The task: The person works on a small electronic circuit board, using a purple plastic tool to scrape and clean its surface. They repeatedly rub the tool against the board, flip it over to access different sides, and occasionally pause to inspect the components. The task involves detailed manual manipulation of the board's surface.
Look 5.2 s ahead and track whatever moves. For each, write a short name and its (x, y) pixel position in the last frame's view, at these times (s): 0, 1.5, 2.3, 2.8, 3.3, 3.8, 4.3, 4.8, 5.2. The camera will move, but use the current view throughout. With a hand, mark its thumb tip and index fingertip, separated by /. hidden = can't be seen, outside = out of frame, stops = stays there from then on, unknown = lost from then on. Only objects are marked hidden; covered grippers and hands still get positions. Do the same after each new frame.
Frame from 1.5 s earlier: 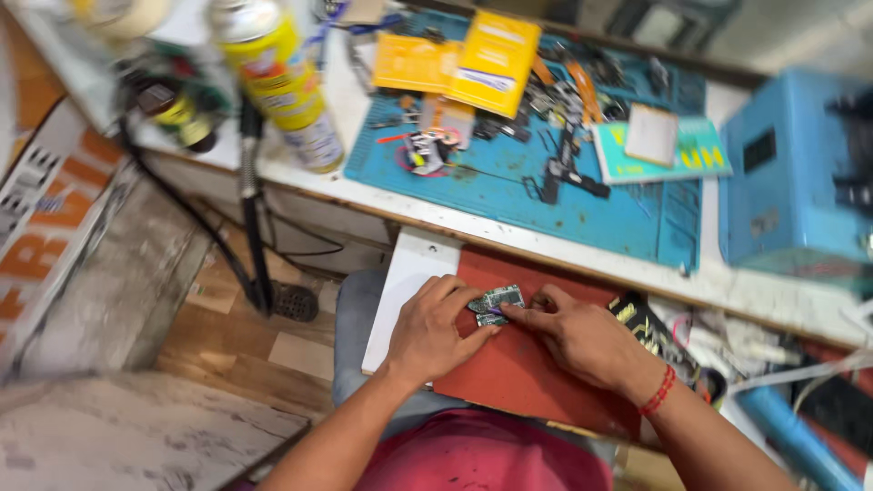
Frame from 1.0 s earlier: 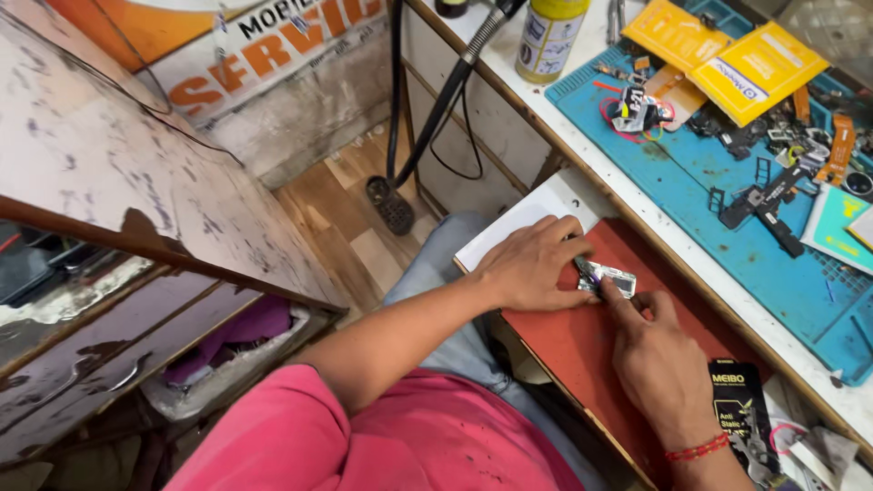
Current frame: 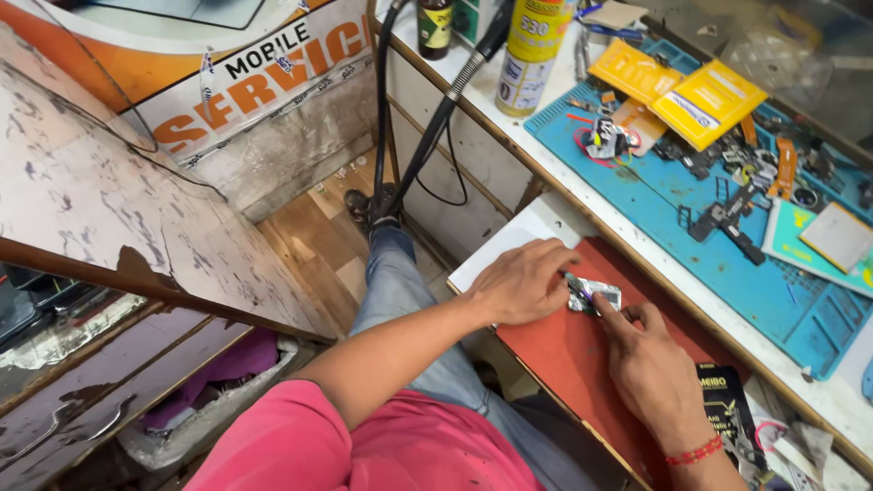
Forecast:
purple plastic cleaning brush: (587, 293) (572, 294) (575, 285) (579, 283) (573, 285) (568, 297) (576, 288) stops
left hand: (562, 284)/(572, 258) (580, 311)/(583, 295) (577, 309)/(584, 296) (578, 336)/(587, 322) (532, 376)/(538, 362) (406, 320)/(392, 296) (415, 309)/(403, 290) (422, 312)/(411, 292) (412, 314)/(405, 298)
right hand: (613, 333)/(598, 298) (604, 335)/(587, 298) (608, 333)/(588, 287) (607, 330)/(590, 289) (603, 331)/(583, 290) (591, 331)/(579, 297) (601, 328)/(590, 292) stops

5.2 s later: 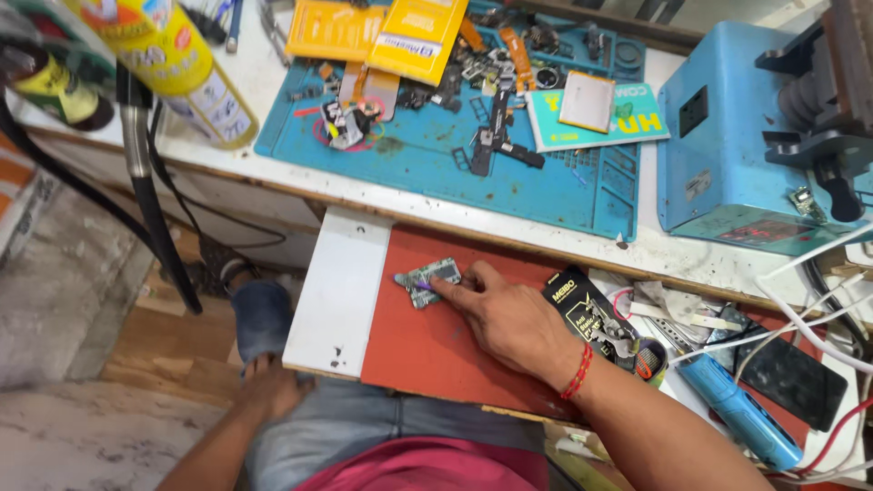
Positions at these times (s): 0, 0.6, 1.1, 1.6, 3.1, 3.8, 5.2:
purple plastic cleaning brush: (423, 284) (431, 282) (432, 313) (431, 305) (443, 294) (441, 309) (442, 302)
left hand: (315, 377)/(300, 363) (318, 388)/(309, 387) (402, 334)/(378, 296) (421, 329)/(401, 291) (423, 332)/(403, 293) (426, 332)/(409, 298) (412, 326)/(398, 291)
right hand: (465, 308)/(436, 281) (478, 308)/(444, 280) (481, 357)/(444, 315) (480, 347)/(448, 306) (480, 339)/(449, 306) (488, 350)/(452, 311) (481, 352)/(454, 307)

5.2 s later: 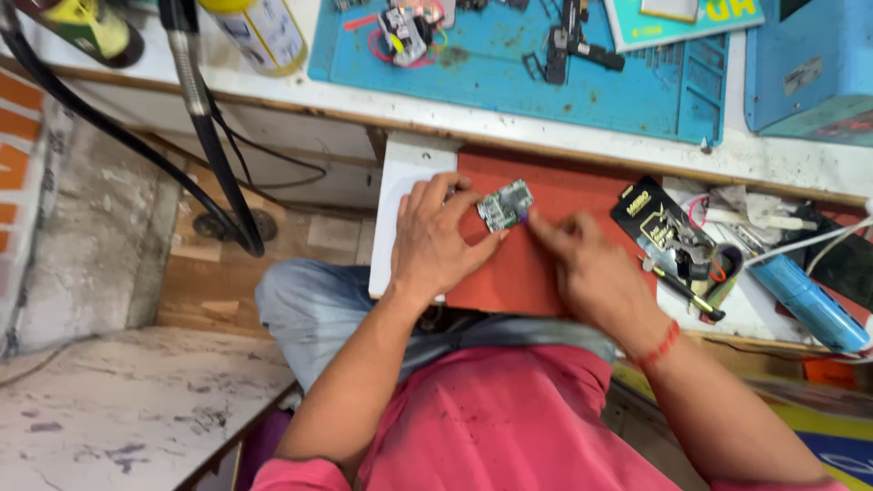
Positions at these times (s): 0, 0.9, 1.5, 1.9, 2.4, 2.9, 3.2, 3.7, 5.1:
purple plastic cleaning brush: (522, 211) (541, 205) (497, 223) (528, 201) (535, 218) (521, 195) (523, 203) (500, 213) (529, 197)
left hand: (498, 240)/(480, 206) (493, 231)/(476, 194) (490, 226)/(470, 180) (493, 234)/(473, 188) (492, 242)/(475, 207) (497, 231)/(480, 193) (505, 220)/(481, 184) (501, 224)/(478, 187) (498, 226)/(479, 189)
right hand: (568, 258)/(536, 216) (570, 244)/(544, 203) (547, 253)/(515, 206) (548, 254)/(523, 211) (564, 266)/(535, 225) (569, 240)/(531, 198) (581, 234)/(540, 190) (561, 241)/(520, 198) (563, 253)/(533, 203)

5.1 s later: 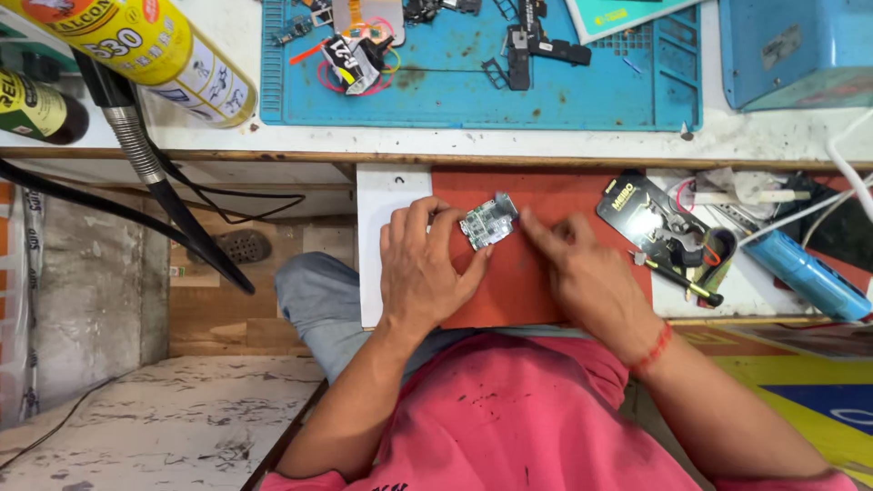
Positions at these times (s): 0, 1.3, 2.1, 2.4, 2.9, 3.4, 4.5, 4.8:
small green circuit board: (487, 222) (491, 169) (489, 169) (488, 171) (489, 185) (485, 198) (489, 227) (492, 227)
purple plastic cleaning brush: (516, 213) (491, 185) (490, 193) (495, 183) (485, 209) (486, 215) (511, 213) (524, 210)
left hand: (487, 251)/(462, 215) (481, 205)/(467, 160) (480, 201)/(464, 157) (481, 204)/(463, 164) (480, 217)/(461, 177) (474, 235)/(456, 197) (487, 257)/(465, 220) (488, 260)/(469, 225)
right hand: (557, 267)/(521, 220) (544, 229)/(500, 189) (554, 221)/(513, 180) (547, 218)/(501, 176) (538, 236)/(494, 195) (540, 246)/(498, 213) (555, 266)/(519, 222) (561, 271)/(526, 230)

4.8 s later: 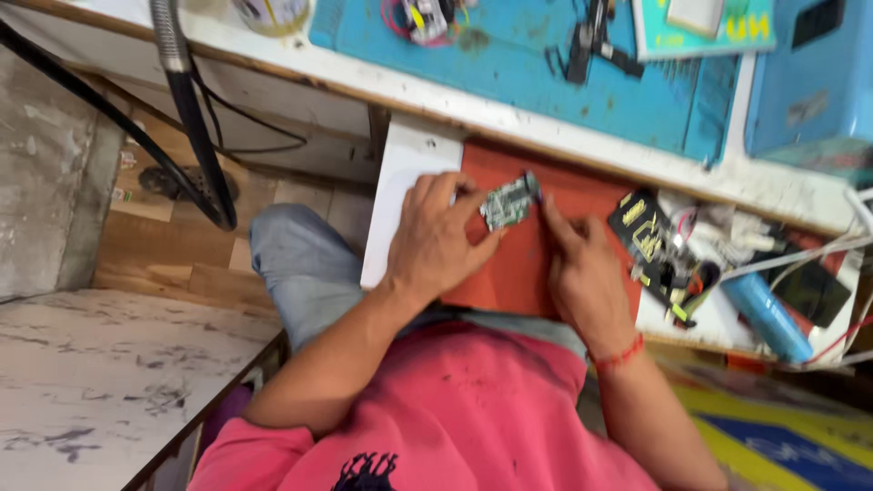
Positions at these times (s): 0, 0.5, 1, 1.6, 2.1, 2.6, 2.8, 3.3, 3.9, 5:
purple plastic cleaning brush: (537, 195) (529, 188) (501, 214) (519, 194) (508, 210) (515, 211) (520, 219) (524, 195) (519, 198) (511, 211)
right hand: (559, 261)/(536, 214) (552, 254)/(526, 205) (544, 256)/(513, 212) (555, 249)/(515, 203) (556, 241)/(507, 212) (558, 258)/(521, 212) (550, 263)/(531, 223) (564, 241)/(530, 197) (555, 252)/(526, 208) (558, 253)/(526, 207)

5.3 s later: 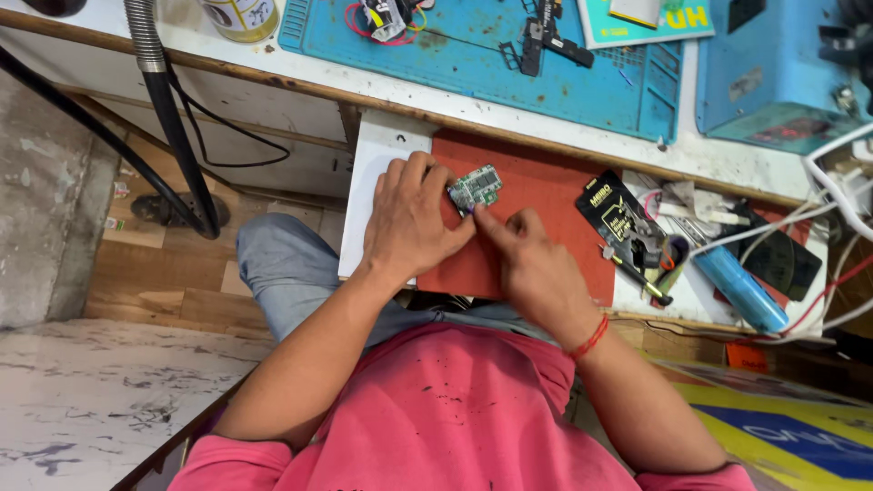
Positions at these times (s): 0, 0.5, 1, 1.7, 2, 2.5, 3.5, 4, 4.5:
purple plastic cleaning brush: (471, 206) (491, 196) (501, 177) (471, 179) (468, 178) (492, 164) (482, 185) (457, 195) (489, 183)
left hand: (472, 220)/(449, 186) (468, 226)/(447, 196) (466, 209)/(451, 170) (458, 209)/(449, 161) (461, 213)/(449, 158) (461, 206)/(449, 157) stops
right hand: (517, 245)/(488, 204) (525, 247)/(494, 202) (526, 227)/(497, 187) (514, 220)/(478, 182) (520, 230)/(479, 188) (530, 216)/(494, 177) (524, 229)/(490, 191) (517, 215)/(478, 179) (527, 224)/(495, 182)

